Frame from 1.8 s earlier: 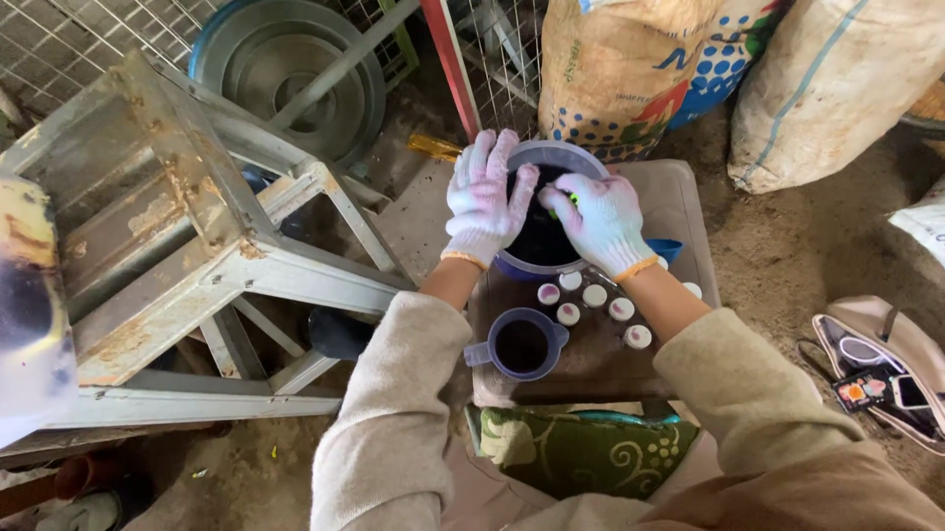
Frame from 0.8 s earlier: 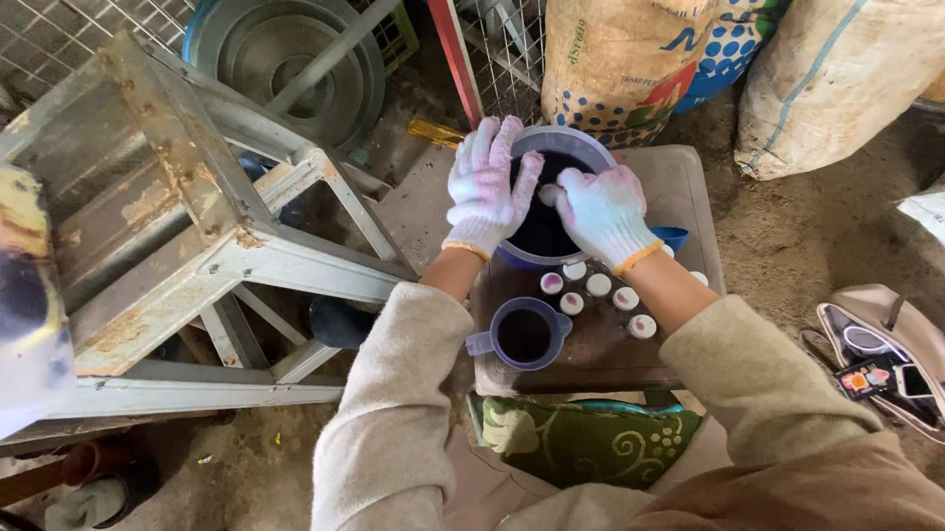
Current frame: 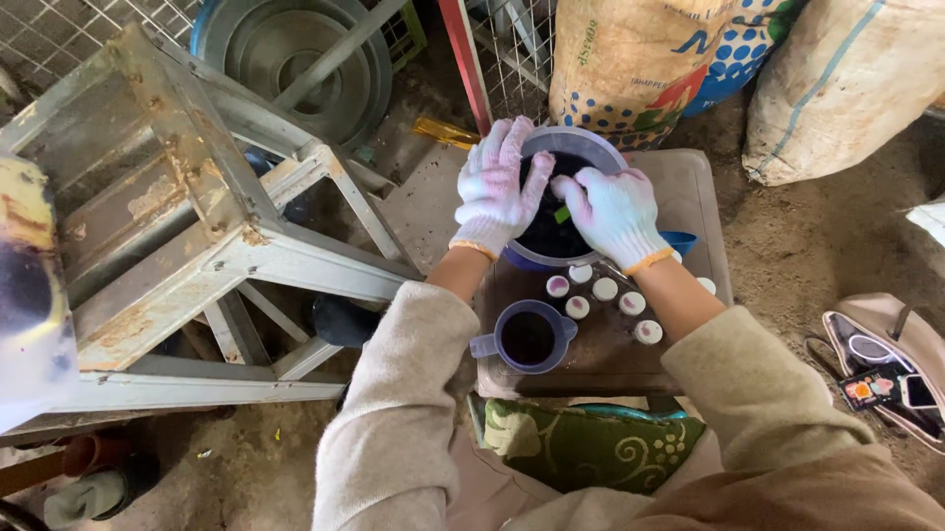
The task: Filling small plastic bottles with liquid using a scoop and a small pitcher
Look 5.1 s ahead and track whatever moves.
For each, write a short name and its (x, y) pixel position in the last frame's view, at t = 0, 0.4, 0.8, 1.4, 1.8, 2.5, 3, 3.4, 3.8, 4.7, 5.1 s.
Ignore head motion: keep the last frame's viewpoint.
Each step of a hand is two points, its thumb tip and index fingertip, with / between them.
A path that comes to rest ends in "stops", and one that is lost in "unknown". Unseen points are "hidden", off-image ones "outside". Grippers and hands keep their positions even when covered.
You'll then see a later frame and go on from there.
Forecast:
green plastic stirring utensil: (565, 211) (577, 198) (585, 198) (567, 203) (569, 200) (572, 194) (571, 212) (571, 198) (571, 200) (570, 206) (569, 213)

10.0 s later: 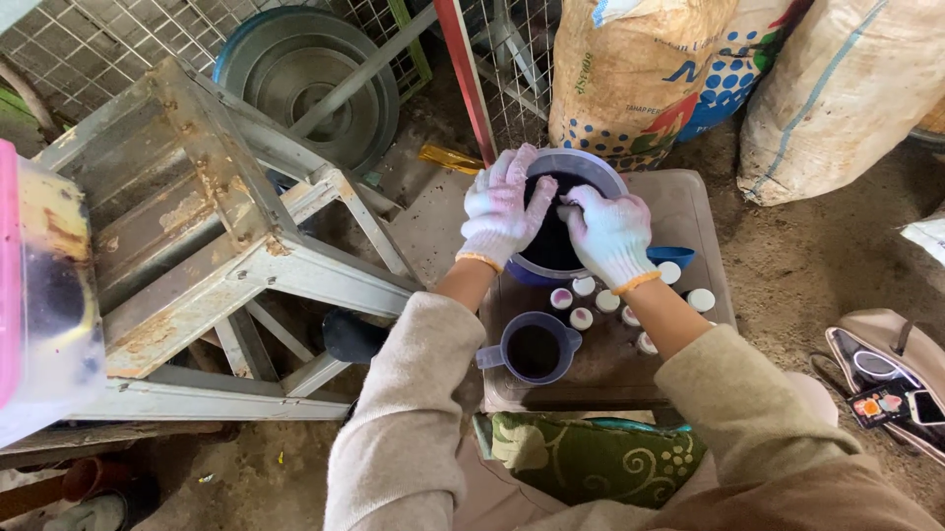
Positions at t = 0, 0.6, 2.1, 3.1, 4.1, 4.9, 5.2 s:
green plastic stirring utensil: (566, 227) (566, 229) hidden (567, 226) (580, 222) (573, 208) (572, 208)
right hand: (574, 207)/(572, 201) (576, 203)/(574, 204) (576, 211)/(566, 214) (565, 209)/(564, 202) (568, 221)/(573, 210) (558, 204)/(552, 193) (554, 206)/(554, 193)

